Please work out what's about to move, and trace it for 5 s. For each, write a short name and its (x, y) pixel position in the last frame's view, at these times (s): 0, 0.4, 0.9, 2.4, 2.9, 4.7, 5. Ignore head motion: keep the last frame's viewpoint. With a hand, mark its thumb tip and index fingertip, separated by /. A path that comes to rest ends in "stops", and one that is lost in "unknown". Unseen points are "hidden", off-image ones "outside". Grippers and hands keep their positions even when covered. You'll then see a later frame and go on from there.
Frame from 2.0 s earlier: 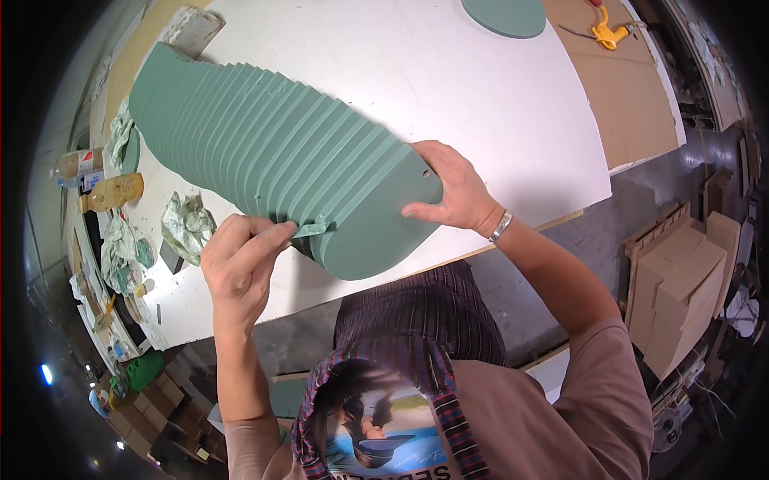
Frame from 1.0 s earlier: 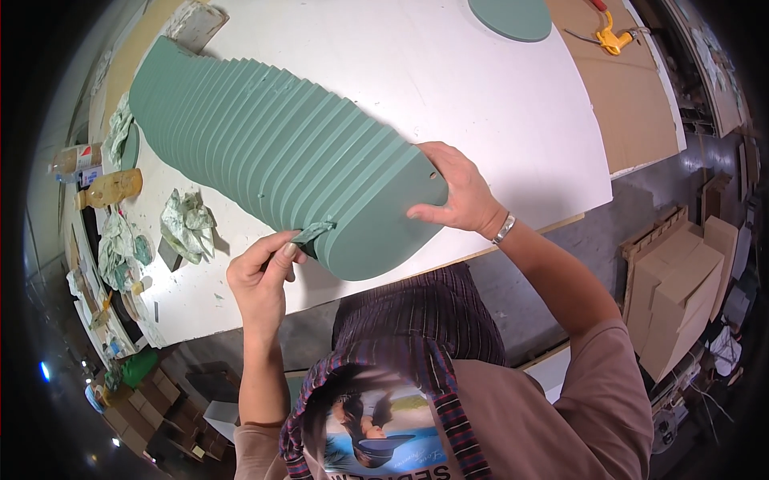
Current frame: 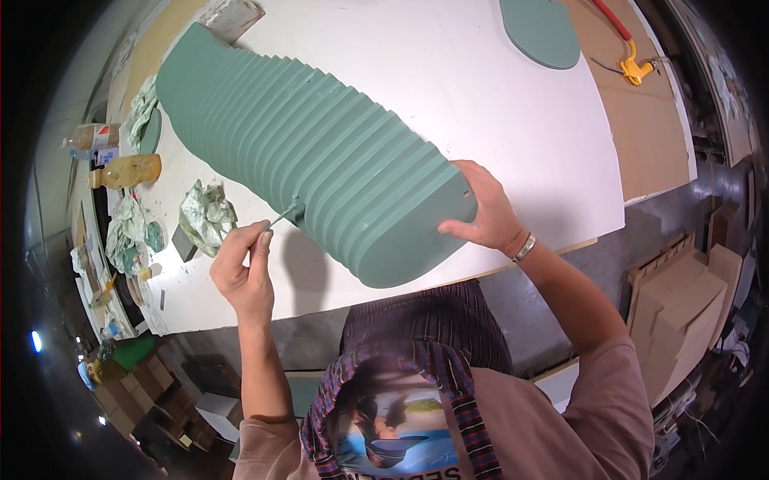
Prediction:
small putty-covered scraper blade: (281, 216) (281, 206) (279, 218) (254, 194) (250, 196) (236, 108) (249, 126)
left hand: (265, 230)/(263, 224) (267, 222)/(265, 211) (267, 229)/(262, 220) (242, 206)/(239, 197) (237, 207)/(234, 198) (219, 114)/(217, 116) (230, 132)/(227, 136)
right hand: (438, 229)/(443, 169) (439, 229)/(443, 165) (441, 230)/(446, 168) (452, 238)/(455, 173) (452, 236)/(455, 172) (447, 242)/(450, 168) (446, 241)/(448, 168)

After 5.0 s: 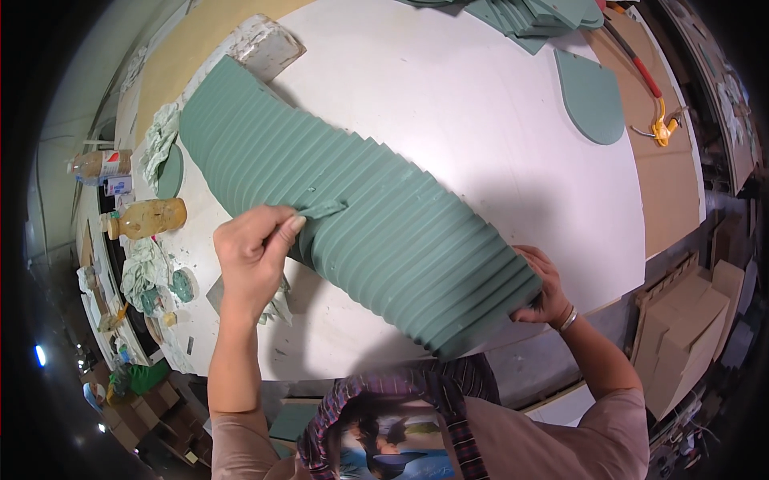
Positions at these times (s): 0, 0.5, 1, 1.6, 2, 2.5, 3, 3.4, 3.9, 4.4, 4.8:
small putty-covered scraper blade: (318, 210) (321, 210) (307, 188) (346, 146) (345, 144) (327, 160) (285, 197) (291, 194) (269, 175) (275, 170) (273, 164)
left hand: (297, 217)/(292, 220) (302, 217)/(296, 218) (282, 195)/(278, 201) (326, 153)/(317, 154) (323, 148)/(315, 148) (308, 167)/(298, 172) (267, 206)/(259, 206) (274, 200)/(268, 200) (249, 184)/(245, 185) (257, 179)/(255, 182) (255, 173)/(254, 179)

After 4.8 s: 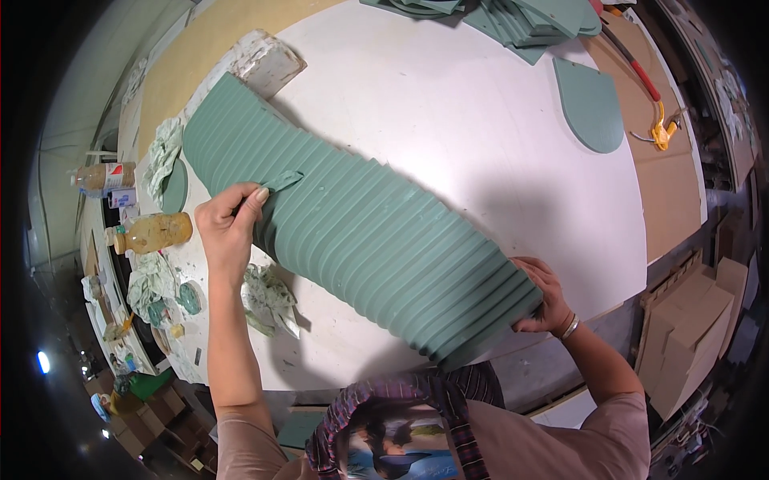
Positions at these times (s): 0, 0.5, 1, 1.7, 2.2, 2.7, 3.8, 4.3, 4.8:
small putty-covered scraper blade: (279, 182) (282, 181) (311, 152) (311, 148) (309, 156) (308, 151) (289, 168) (291, 175) (278, 199)
left hand: (261, 192)/(260, 198) (264, 188)/(264, 194) (292, 156)/(286, 164) (296, 157)/(288, 159) (286, 162)/(280, 167) (290, 162)/(282, 160) (269, 172)/(268, 180) (273, 180)/(270, 187) (260, 206)/(257, 211)

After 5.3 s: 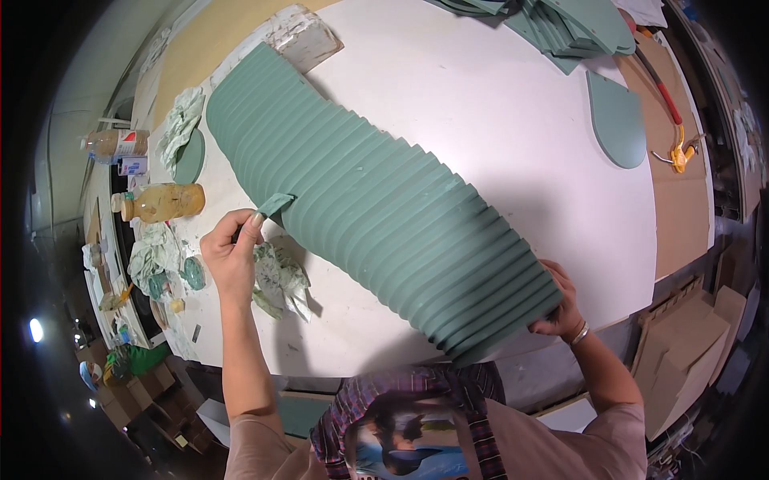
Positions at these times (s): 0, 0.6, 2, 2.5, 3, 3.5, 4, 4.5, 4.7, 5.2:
small putty-covered scraper blade: (273, 205) (280, 183) (295, 162) (291, 182) (296, 182) (283, 193) (282, 208) stops
left hand: (256, 213)/(258, 217) (263, 187)/(264, 192) (277, 171)/(276, 176) (273, 189)/(273, 195) (278, 189)/(277, 195) (267, 200)/(267, 204) (266, 216)/(267, 218) (263, 213)/(265, 213) (266, 217)/(268, 216) (261, 215)/(260, 212)

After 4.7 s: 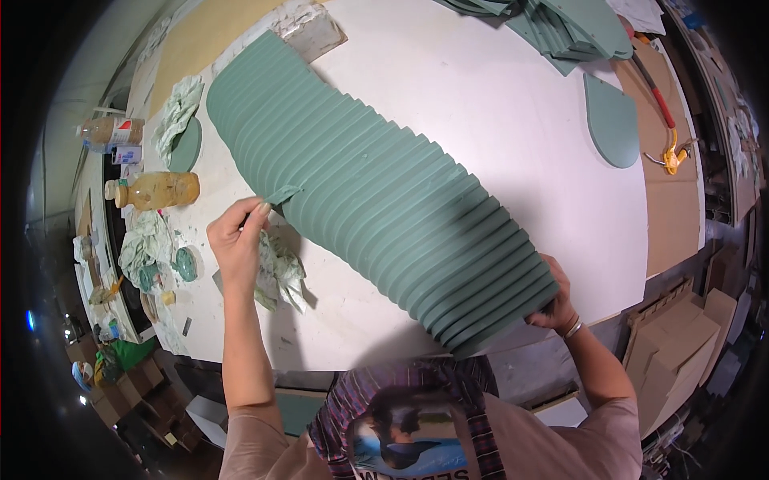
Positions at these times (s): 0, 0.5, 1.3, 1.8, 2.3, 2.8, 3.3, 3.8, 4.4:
small putty-covered scraper blade: (280, 196) (278, 192) (277, 210) (287, 204) (289, 193) (287, 189) (286, 199) (277, 201) (281, 233)
left hand: (265, 205)/(266, 204) (260, 203)/(259, 200) (267, 222)/(270, 221) (273, 216)/(277, 214) (274, 204)/(276, 202) (272, 201)/(273, 201) (269, 209)/(269, 208) (263, 214)/(263, 211) (277, 244)/(282, 242)

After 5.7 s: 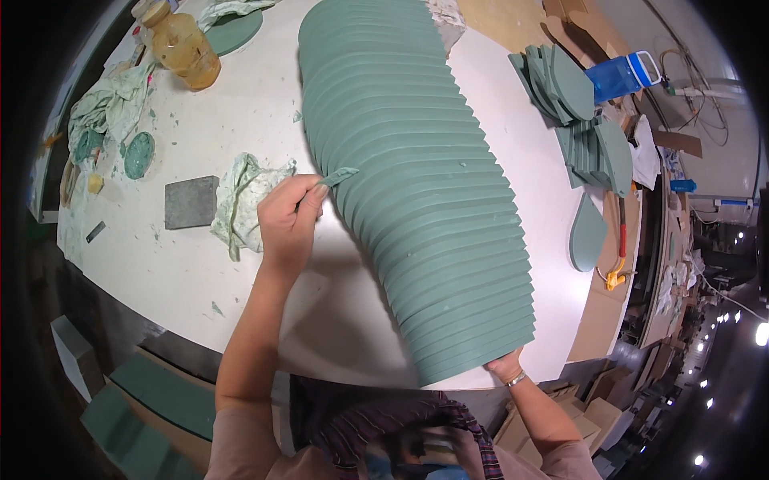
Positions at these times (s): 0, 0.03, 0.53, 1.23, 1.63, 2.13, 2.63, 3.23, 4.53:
small putty-covered scraper blade: (336, 178) (336, 177) (342, 180) (342, 160) (341, 166) (341, 160) (346, 154) (330, 170) (371, 175)
left hand: (320, 186)/(323, 190) (320, 185)/(323, 189) (321, 186)/(322, 184) (324, 171)/(323, 171) (323, 173)/(319, 174) (321, 168)/(319, 166) (325, 163)/(321, 159) (312, 178)/(313, 184) (352, 177)/(344, 178)

